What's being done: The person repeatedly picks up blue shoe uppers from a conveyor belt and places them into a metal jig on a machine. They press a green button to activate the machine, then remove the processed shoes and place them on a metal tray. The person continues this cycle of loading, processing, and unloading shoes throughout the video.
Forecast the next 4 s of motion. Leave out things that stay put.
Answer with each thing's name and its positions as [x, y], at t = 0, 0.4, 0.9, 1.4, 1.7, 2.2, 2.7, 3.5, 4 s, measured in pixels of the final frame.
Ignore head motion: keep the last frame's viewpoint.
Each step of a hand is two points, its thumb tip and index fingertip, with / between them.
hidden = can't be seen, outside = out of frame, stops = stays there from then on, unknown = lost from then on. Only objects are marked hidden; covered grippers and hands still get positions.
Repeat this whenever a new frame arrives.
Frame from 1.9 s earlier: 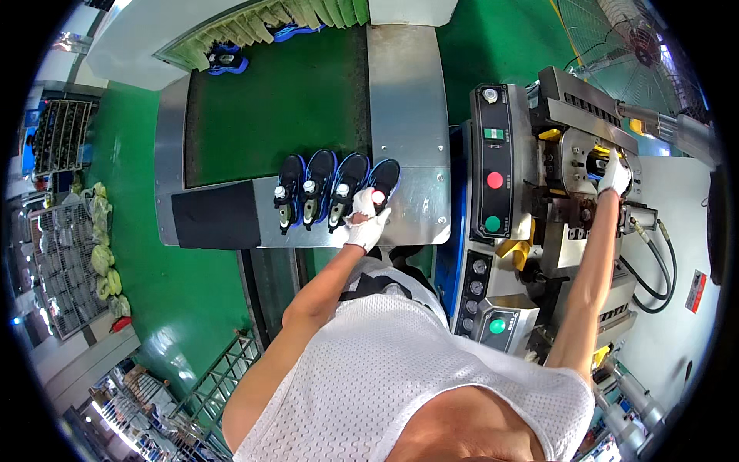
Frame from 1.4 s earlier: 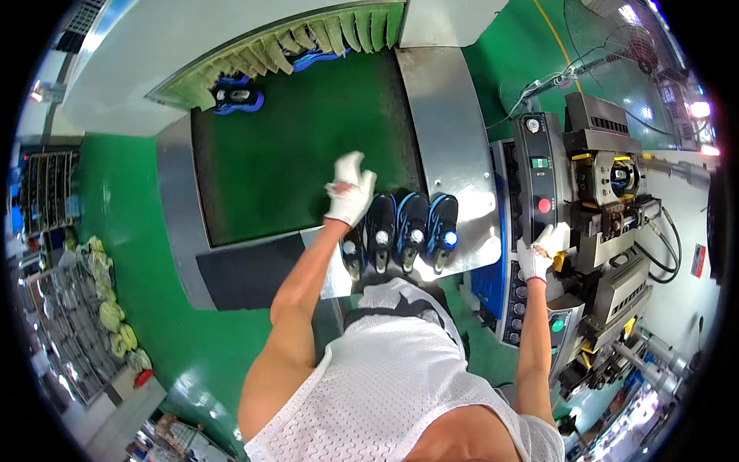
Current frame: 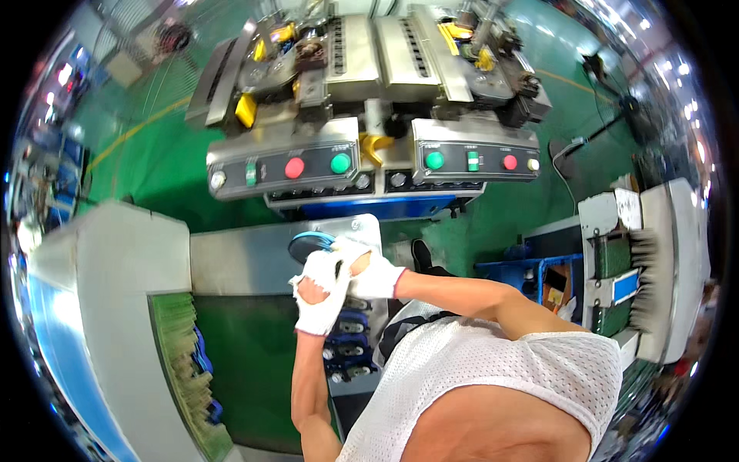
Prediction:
black and blue shoe: [353, 307] [353, 307] [353, 307] [353, 307] [353, 307] [353, 307] [353, 307] [325, 281] [396, 256]
black and blue shoe: [318, 246] [483, 172] [555, 153] [543, 126] [480, 61] [451, 66] [459, 70] hidden hidden
black and blue shoe: hidden [505, 52] [458, 69] [464, 68] [448, 135] [347, 262] [344, 258] [337, 260] [431, 247]
left hand: [342, 270]/[338, 262] [484, 124]/[478, 95] [458, 74]/[439, 68] [457, 68]/[438, 62] [429, 157]/[410, 135] [359, 272]/[337, 277] [359, 270]/[334, 278] [350, 285]/[325, 289] [400, 275]/[376, 251]
right hand: [343, 280]/[335, 257] [492, 190]/[481, 181] [562, 174]/[542, 167] [542, 152]/[536, 146] [478, 69]/[475, 71] [444, 72]/[454, 73] [422, 168]/[416, 135] [354, 270]/[360, 251] [433, 261]/[436, 271]

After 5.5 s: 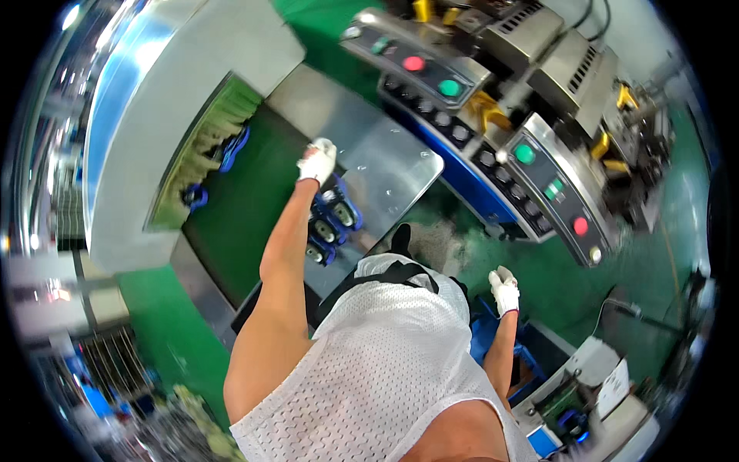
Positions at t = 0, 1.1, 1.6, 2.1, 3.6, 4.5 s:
black and blue shoe: hidden hidden outside outside [364, 154] [358, 175]
black and blue shoe: [233, 148] [263, 163] [351, 146] [522, 97] [482, 21] [453, 4]
left hand: [336, 152]/[330, 151] [267, 169]/[256, 165] [345, 162]/[345, 143] [443, 27]/[444, 11] [367, 166]/[351, 159] [362, 176]/[343, 172]
right hand: [491, 277]/[501, 271] [446, 235]/[461, 228] [388, 147]/[369, 151] [541, 139]/[509, 111] [481, 14]/[487, 14] [436, 60]/[451, 31]

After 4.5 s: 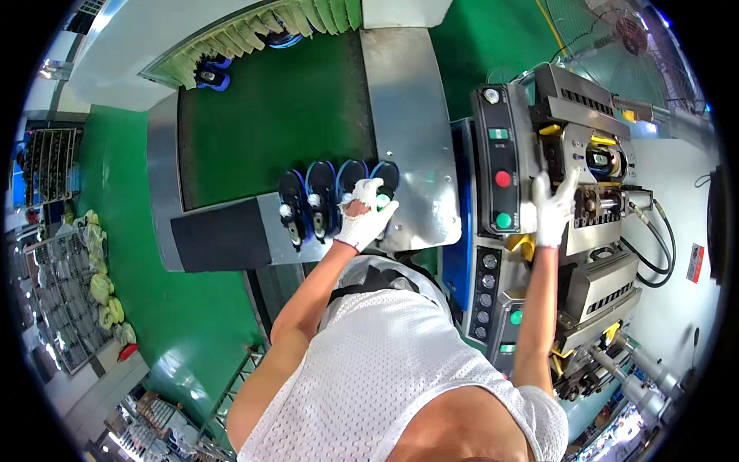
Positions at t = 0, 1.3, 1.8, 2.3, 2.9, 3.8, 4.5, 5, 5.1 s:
black and blue shoe: hidden hidden [583, 327] [583, 327] [574, 311] [419, 218] [415, 213] [416, 206] [418, 204]
black and blue shoe: [211, 76] [256, 104] [501, 241] [505, 386] [503, 400] [573, 310] [583, 329] hidden hidden
left hand: [390, 202]/[377, 182] [238, 98]/[233, 95] [468, 268]/[483, 266] [564, 338]/[579, 323] [578, 313]/[583, 298] [414, 222]/[402, 199] [389, 220]/[376, 193] [395, 223]/[383, 196] [392, 221]/[382, 195]
right hand: [541, 176]/[574, 168] [371, 227]/[401, 217] [457, 260]/[485, 254] [486, 384]/[483, 376] [481, 401]/[467, 405] [575, 301]/[572, 309] [491, 286]/[515, 276] [398, 223]/[422, 220] [399, 223]/[423, 225]

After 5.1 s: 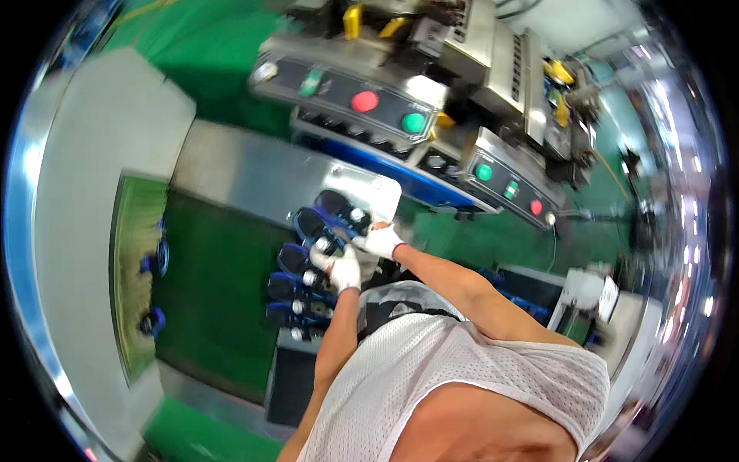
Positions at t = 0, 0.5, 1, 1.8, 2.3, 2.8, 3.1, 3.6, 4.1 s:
black and blue shoe: [318, 233] [422, 233] [572, 324] [582, 341] hidden hidden hidden hidden hidden
black and blue shoe: [342, 213] [449, 252] [553, 370] [564, 383] hidden hidden hidden hidden hidden
black and blue shoe: [157, 259] [157, 259] [157, 259] [157, 259] [157, 259] [163, 248] [172, 233] [303, 243] [495, 150]
left hand: [347, 246]/[318, 243] [419, 260]/[403, 244] [559, 328]/[566, 308] [456, 259]/[448, 251] [232, 269]/[222, 262] [166, 234]/[158, 240] [185, 237]/[171, 240] [304, 247]/[303, 228] [405, 66]/[408, 38]
right hand: [352, 240]/[366, 214] [445, 270]/[448, 262] [544, 374]/[534, 377] [512, 283]/[511, 276] [437, 242]/[441, 230] [454, 260]/[461, 253] [418, 247]/[419, 234] [319, 245]/[300, 212] [480, 184]/[452, 170]

